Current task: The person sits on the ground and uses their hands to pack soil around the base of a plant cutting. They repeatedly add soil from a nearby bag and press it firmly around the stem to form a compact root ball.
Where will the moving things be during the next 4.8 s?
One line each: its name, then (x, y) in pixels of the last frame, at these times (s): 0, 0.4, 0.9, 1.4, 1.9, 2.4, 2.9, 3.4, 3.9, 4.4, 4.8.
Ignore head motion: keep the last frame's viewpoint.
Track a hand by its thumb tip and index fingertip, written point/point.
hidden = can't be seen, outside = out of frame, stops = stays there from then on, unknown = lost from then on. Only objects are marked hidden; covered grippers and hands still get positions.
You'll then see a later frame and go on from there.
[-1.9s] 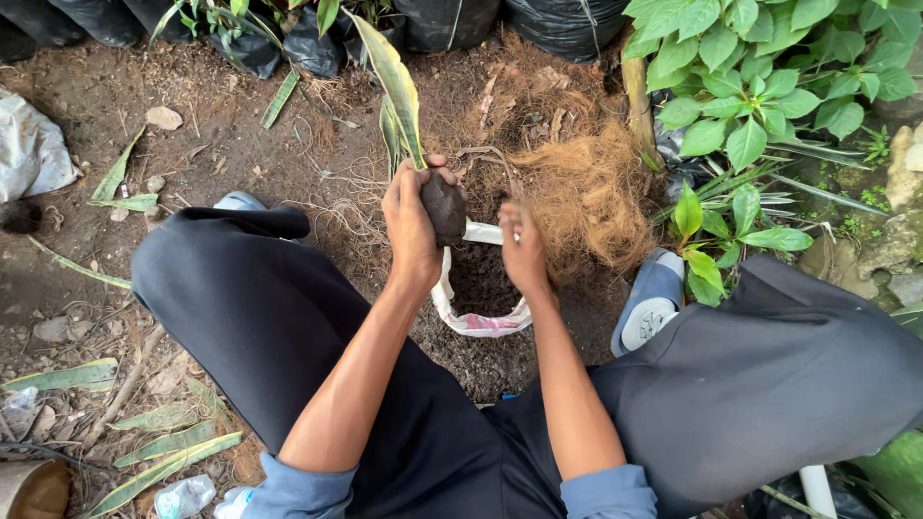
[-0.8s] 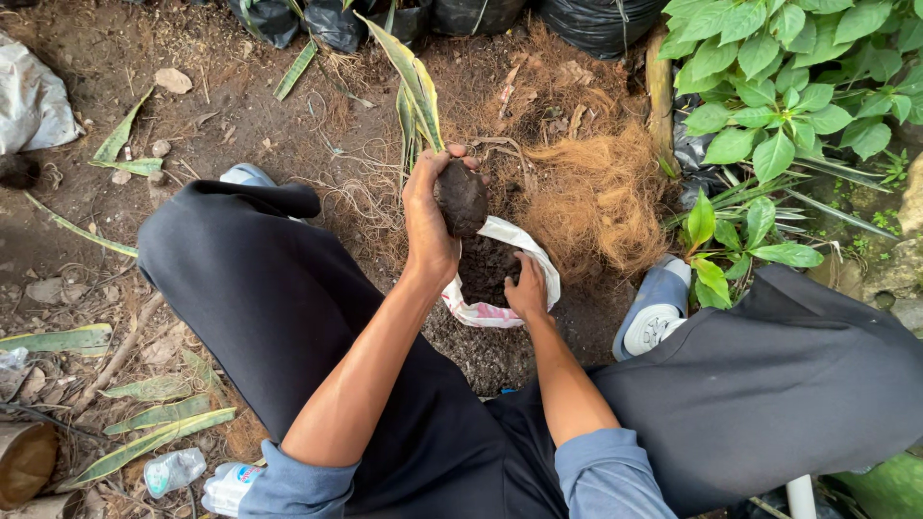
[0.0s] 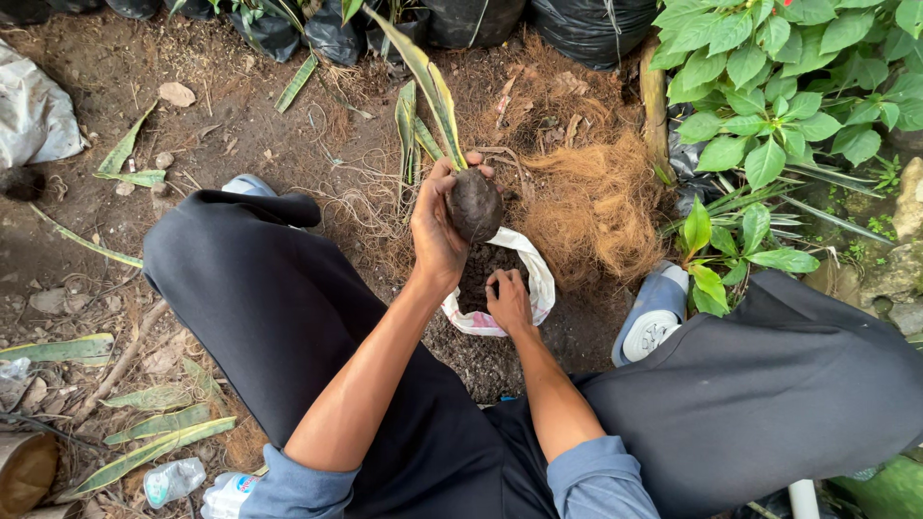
snake plant cutting with soil ball: (472, 203) (457, 193) (444, 192) (460, 192) (473, 176) (478, 175) (480, 176) (479, 177) (482, 178) (478, 179) (487, 188)
handful of dark soil: hidden (492, 276) (512, 194) (497, 206) (516, 205) (517, 205) (522, 205) (514, 208) (511, 210) (505, 211) hidden
left hand: (447, 176)/(476, 158) (427, 165)/(454, 150) (408, 150)/(442, 161) (423, 150)/(449, 159) (502, 187)/(448, 124) (504, 197)/(451, 123) (502, 202)/(457, 122) (497, 198)/(459, 127) (496, 201)/(462, 133) (494, 194)/(469, 130) (483, 172)/(474, 145)
right hand: (484, 285)/(490, 274) (489, 260)/(494, 249) (525, 201)/(524, 171) (499, 215)/(504, 190) (528, 207)/(531, 191) (532, 208)/(537, 195) (534, 206)/(538, 193) (525, 210)/(528, 199) (532, 209)/(516, 190) (525, 214)/(515, 194) (516, 213)/(515, 180)

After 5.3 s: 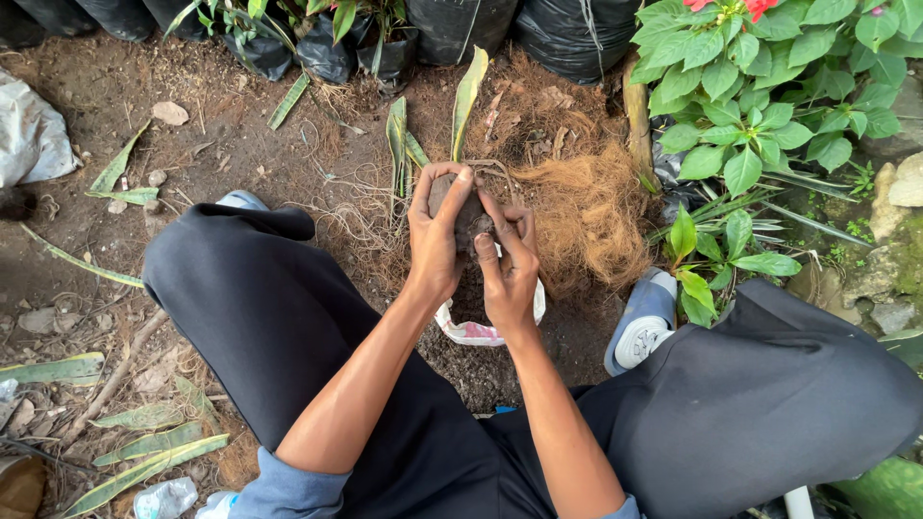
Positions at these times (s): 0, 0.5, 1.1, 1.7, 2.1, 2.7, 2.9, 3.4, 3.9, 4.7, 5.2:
left hand: (465, 177)/(464, 176) (459, 180)/(449, 138) (448, 171)/(481, 182) (434, 168)/(470, 184) (442, 178)/(470, 187) (434, 176)/(464, 189) (436, 177)/(464, 190) (446, 182)/(476, 195) (445, 183)/(474, 186) (415, 173)/(454, 170) (420, 168)/(466, 184)
right hand: (474, 234)/(484, 195) (480, 227)/(490, 182) (462, 247)/(491, 189) (458, 247)/(476, 193) (465, 236)/(479, 194) (471, 235)/(474, 200) (470, 236)/(474, 201) (474, 232)/(482, 208) (471, 234)/(489, 201) (461, 242)/(466, 195) (451, 253)/(469, 198)

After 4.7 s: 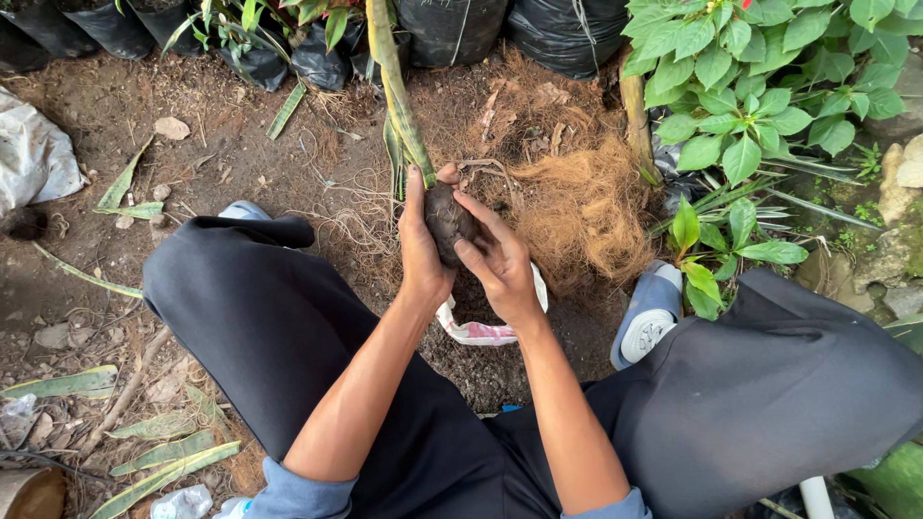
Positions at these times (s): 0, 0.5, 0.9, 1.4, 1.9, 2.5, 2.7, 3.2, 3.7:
left hand: (410, 176)/(449, 172) (414, 171)/(461, 185) (398, 168)/(443, 179) (409, 163)/(451, 178) (408, 165)/(437, 190) (400, 168)/(430, 187) stops
right hand: (458, 243)/(462, 196) (448, 254)/(464, 199) (440, 267)/(461, 196) (444, 259)/(471, 194) (446, 259)/(458, 206) (455, 255)/(460, 199) (452, 271)/(460, 204) (459, 257)/(469, 214) (461, 246)/(465, 229)

